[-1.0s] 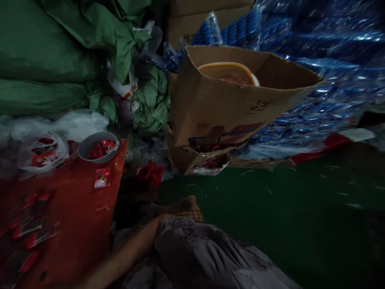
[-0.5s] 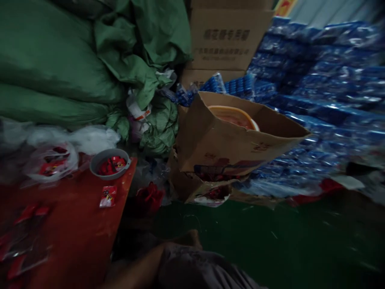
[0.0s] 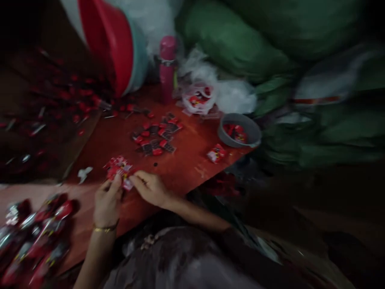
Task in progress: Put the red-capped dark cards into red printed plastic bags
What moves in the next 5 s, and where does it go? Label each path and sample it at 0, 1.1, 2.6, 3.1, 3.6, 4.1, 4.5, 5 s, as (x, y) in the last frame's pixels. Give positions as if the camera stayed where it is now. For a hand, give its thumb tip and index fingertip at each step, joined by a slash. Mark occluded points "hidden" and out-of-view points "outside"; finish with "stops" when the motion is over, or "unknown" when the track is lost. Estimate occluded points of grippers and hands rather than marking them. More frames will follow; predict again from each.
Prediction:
red printed plastic bag: (125, 176) (125, 172) (136, 161) (128, 159) (133, 163) (113, 173) (49, 209) hidden
red-capped dark card: hidden (166, 149) (154, 171) (147, 169) (146, 167) hidden hidden hidden
left hand: (121, 177)/(122, 184) (120, 167)/(119, 171) (143, 168)/(142, 167) (138, 165)/(141, 165) (141, 167)/(148, 172) (116, 172)/(122, 172) (21, 206)/(41, 195) (122, 168)/(122, 163)
right hand: (130, 179)/(132, 187) (166, 151)/(169, 145) (150, 174)/(149, 163) (149, 175)/(148, 174) (145, 173)/(147, 174) (128, 181)/(133, 182) (155, 157)/(154, 147) (155, 162)/(155, 153)

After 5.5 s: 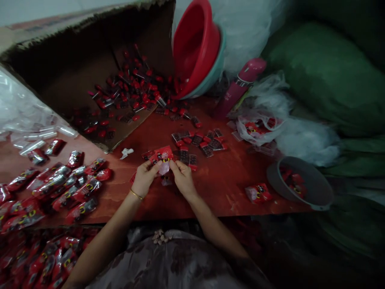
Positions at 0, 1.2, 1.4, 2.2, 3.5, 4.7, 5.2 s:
red printed plastic bag: (163, 158) (164, 164) (169, 165) (166, 169) (162, 157) (162, 171) (163, 173)
red-capped dark card: (193, 162) (194, 162) (190, 166) (181, 180) (179, 175) hidden (206, 173)
left hand: (161, 162)/(161, 158) (167, 161)/(164, 161) (169, 161)/(166, 165) (171, 169)/(170, 168) (166, 163)/(167, 170) (162, 167)/(162, 171) (162, 166)/(162, 172)
right hand: (170, 161)/(171, 173) (197, 163)/(189, 155) (198, 167)/(191, 160) (183, 180)/(181, 184) (185, 177)/(182, 178) (204, 172)/(189, 164) (207, 177)/(209, 175)

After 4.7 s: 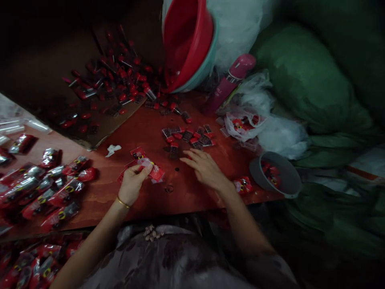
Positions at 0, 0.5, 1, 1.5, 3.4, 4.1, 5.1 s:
red-capped dark card: hidden (196, 169) (169, 179) (167, 177) hidden hidden hidden
red-capped dark card: hidden hidden hidden hidden (174, 152) hidden (179, 160)
right hand: (194, 168)/(179, 161) (197, 174)/(199, 171) (172, 184)/(173, 184) (171, 182)/(172, 184) (174, 154)/(180, 147) (163, 169)/(165, 159) (156, 166)/(158, 177)

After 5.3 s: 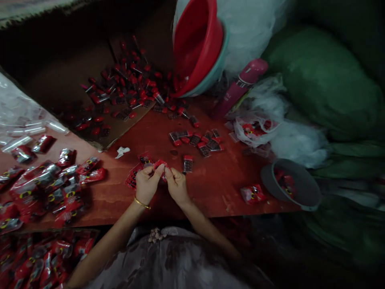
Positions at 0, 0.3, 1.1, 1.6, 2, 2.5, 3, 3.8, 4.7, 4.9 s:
red printed plastic bag: (160, 168) (159, 166) (163, 170) (160, 166) (156, 166) (154, 169) (150, 172) hidden hidden hidden
red-capped dark card: (187, 164) (184, 164) (177, 182) (172, 178) (170, 176) (167, 177) (162, 179) hidden hidden hidden
red printed plastic bag: hidden hidden hidden hidden hidden hidden hidden hidden (157, 157) (162, 164)
left hand: (163, 166)/(164, 172) (160, 163)/(157, 166) (163, 164)/(161, 171) (168, 171)/(163, 171) (167, 169)/(166, 175) (166, 170)/(168, 174) (161, 175)/(164, 179) (113, 165)/(118, 158) (157, 163)/(156, 154) (161, 166)/(162, 166)
right hand: (166, 168)/(168, 180) (176, 164)/(178, 164) (179, 183)/(176, 187) (176, 178)/(173, 180) (170, 178)/(167, 181) (165, 180)/(162, 181) (157, 183)/(161, 184) (195, 163)/(192, 154) (163, 163)/(160, 170) (166, 166)/(165, 176)

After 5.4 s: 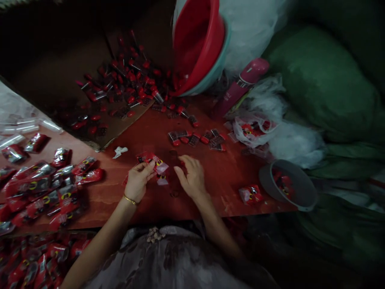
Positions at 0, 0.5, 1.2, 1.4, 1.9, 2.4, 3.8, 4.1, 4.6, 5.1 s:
red printed plastic bag: (158, 165) (163, 168) (158, 163) (154, 165) (149, 166) hidden hidden hidden hidden hidden
red-capped dark card: (183, 165) (183, 178) (175, 177) (170, 177) (160, 173) hidden hidden hidden hidden hidden
red-capped dark card: hidden hidden hidden hidden hidden (211, 136) (196, 161) (196, 161) (197, 159) (181, 176)
left hand: (156, 163)/(151, 167) (159, 165)/(157, 166) (169, 173)/(166, 171) (166, 170)/(167, 170) (160, 170)/(161, 170) (61, 176)/(72, 172) (159, 164)/(153, 151) (164, 165)/(163, 164) (160, 161)/(155, 165) (160, 162)/(158, 164)
right hand: (177, 167)/(178, 161) (184, 181)/(183, 181) (171, 178)/(172, 177) (166, 180)/(165, 180) (164, 178)/(164, 176) (206, 138)/(216, 132) (165, 163)/(163, 168) (166, 166)/(164, 172) (187, 159)/(195, 154) (186, 176)/(182, 177)

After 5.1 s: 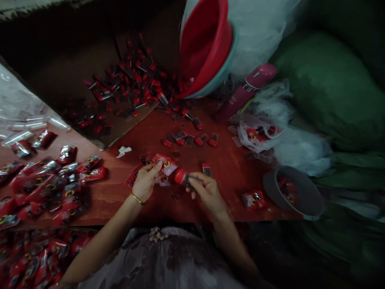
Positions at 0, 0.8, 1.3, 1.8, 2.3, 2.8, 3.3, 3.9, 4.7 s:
red printed plastic bag: (165, 165) (166, 160) (162, 160) (164, 161) (155, 164) (139, 171) hidden hidden hidden
red-capped dark card: (184, 178) (180, 174) (177, 173) (171, 175) (164, 176) hidden hidden hidden hidden
red-capped dark card: (207, 169) (207, 169) (207, 169) (207, 169) (207, 169) (207, 169) (192, 167) (196, 170) (196, 170)
left hand: (164, 163)/(162, 164) (171, 172)/(171, 172) (171, 168)/(170, 171) (169, 170)/(170, 182) (163, 163)/(167, 168) (147, 171)/(146, 176) (149, 170)/(145, 162) (161, 172)/(161, 164) (168, 170)/(169, 168)
right hand: (189, 178)/(184, 179) (181, 174)/(177, 173) (177, 176)/(173, 176) (176, 173)/(171, 177) (171, 175)/(166, 174) (154, 178)/(158, 178) (191, 172)/(195, 162) (175, 177)/(173, 172) (171, 172)/(173, 183)

